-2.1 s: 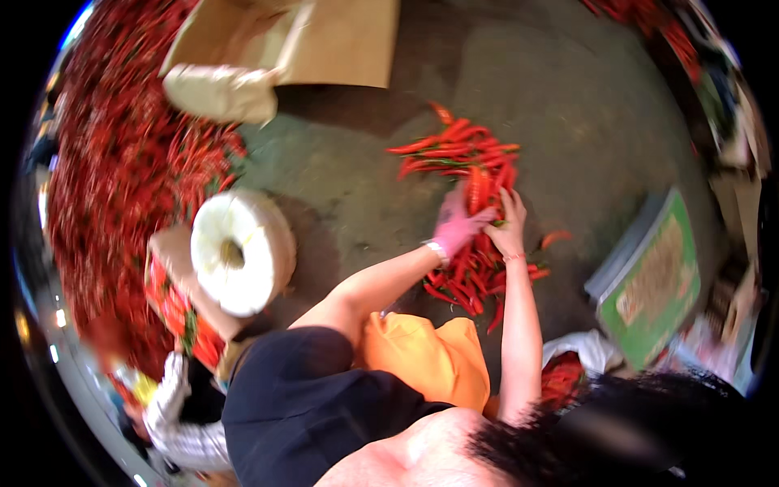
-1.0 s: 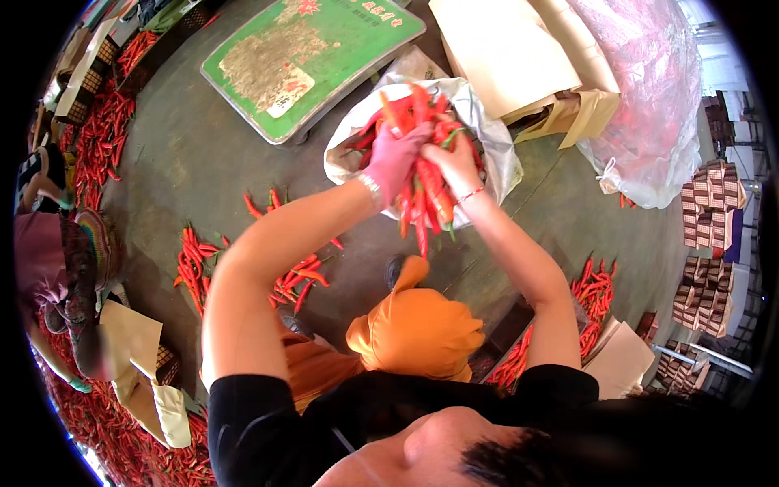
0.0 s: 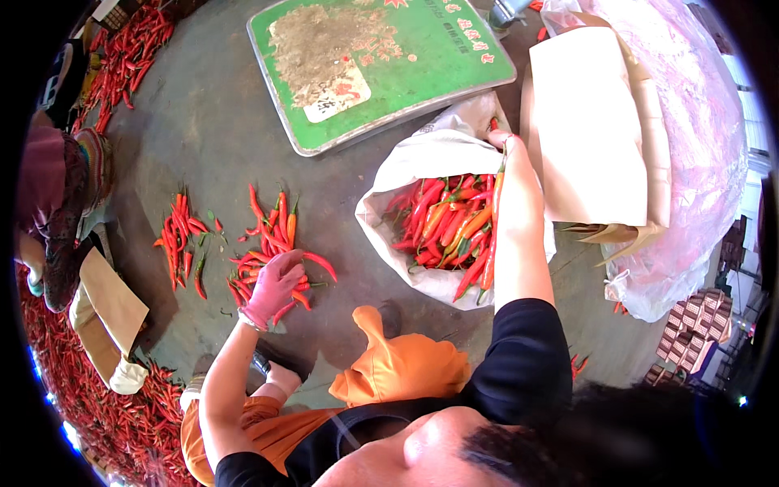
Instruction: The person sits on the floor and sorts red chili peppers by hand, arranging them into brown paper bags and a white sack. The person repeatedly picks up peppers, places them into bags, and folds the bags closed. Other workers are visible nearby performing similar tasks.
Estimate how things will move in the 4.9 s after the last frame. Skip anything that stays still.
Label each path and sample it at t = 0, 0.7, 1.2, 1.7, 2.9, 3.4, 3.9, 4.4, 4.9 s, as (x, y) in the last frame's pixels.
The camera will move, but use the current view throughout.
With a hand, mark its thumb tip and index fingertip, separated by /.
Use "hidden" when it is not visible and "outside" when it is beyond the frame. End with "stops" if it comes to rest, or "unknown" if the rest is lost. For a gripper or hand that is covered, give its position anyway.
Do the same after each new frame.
bunch of red chili peppers: (270, 250) (270, 250) (270, 250) (234, 249) (263, 281) (254, 286) (263, 274) (273, 264) (461, 212)
left hand: (302, 267)/(302, 253) (341, 174)/(353, 142) (174, 243)/(156, 241) (215, 227)/(214, 218) (212, 195)/(219, 178) (209, 292)/(202, 276) (256, 294)/(255, 283) (262, 279)/(268, 257) (444, 258)/(441, 202)
right hand: (477, 116)/(480, 121) (477, 262)/(478, 235) (288, 225)/(317, 188) (220, 224)/(223, 204) (310, 247)/(329, 223) (279, 286)/(269, 242) (286, 297)/(260, 254) (282, 297)/(259, 259) (491, 246)/(491, 208)

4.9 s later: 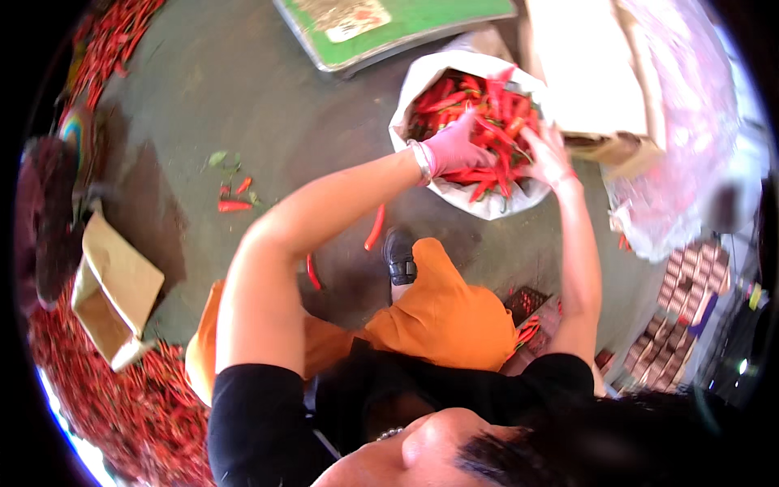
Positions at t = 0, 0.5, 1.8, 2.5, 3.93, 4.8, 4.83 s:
small handful of red chili peppers: (234, 201) (234, 201) (261, 210) hidden hidden hidden hidden
white woven sack: (475, 131) (475, 131) (475, 131) (475, 131) (513, 125) (517, 61) (517, 61)
left hand: (493, 162)/(485, 114) (253, 203)/(244, 181) (283, 204)/(285, 200) (442, 107)/(422, 79) (140, 370)/(137, 362) (258, 355)/(249, 370) (257, 355)/(249, 370)
right hand: (529, 163)/(529, 125) (369, 229)/(360, 220) (291, 209)/(287, 203) (554, 178)/(577, 170) (496, 171)/(497, 159) (251, 252)/(236, 255) (252, 254)/(238, 256)

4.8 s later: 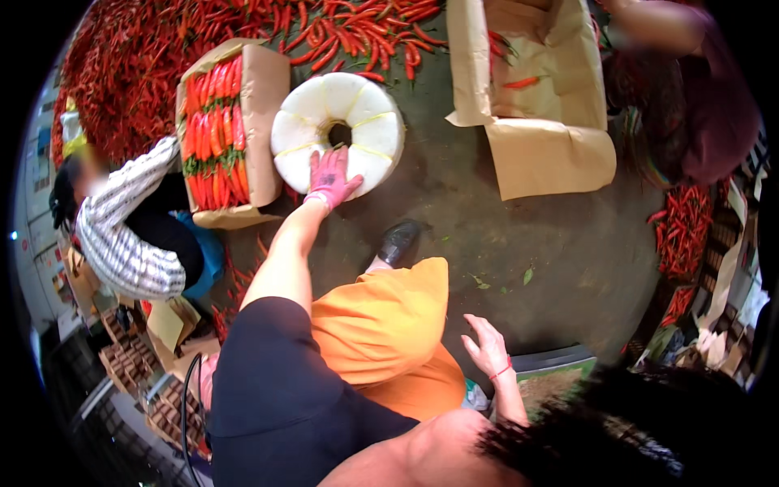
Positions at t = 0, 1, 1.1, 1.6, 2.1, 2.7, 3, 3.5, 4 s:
paper-lined crate of neatly packed chili peppers: (226, 134) (226, 134) (226, 134) (226, 134) (226, 140) (211, 150) (179, 241) (283, 465) outside
left hand: (361, 178)/(344, 147) (223, 334)/(231, 333) (243, 356)/(250, 359) (257, 349)/(263, 349) (242, 216)/(252, 219) (226, 238)/(239, 228) (217, 318)/(221, 308) outside/(408, 484) (606, 448)/(594, 445)
right hand: (469, 339)/(473, 318) (465, 286)/(467, 279) (477, 304)/(482, 295) (400, 153)/(409, 146) (234, 63)/(241, 57) (221, 29)/(235, 34) (154, 79)/(169, 80) (155, 375)/(168, 370) outside

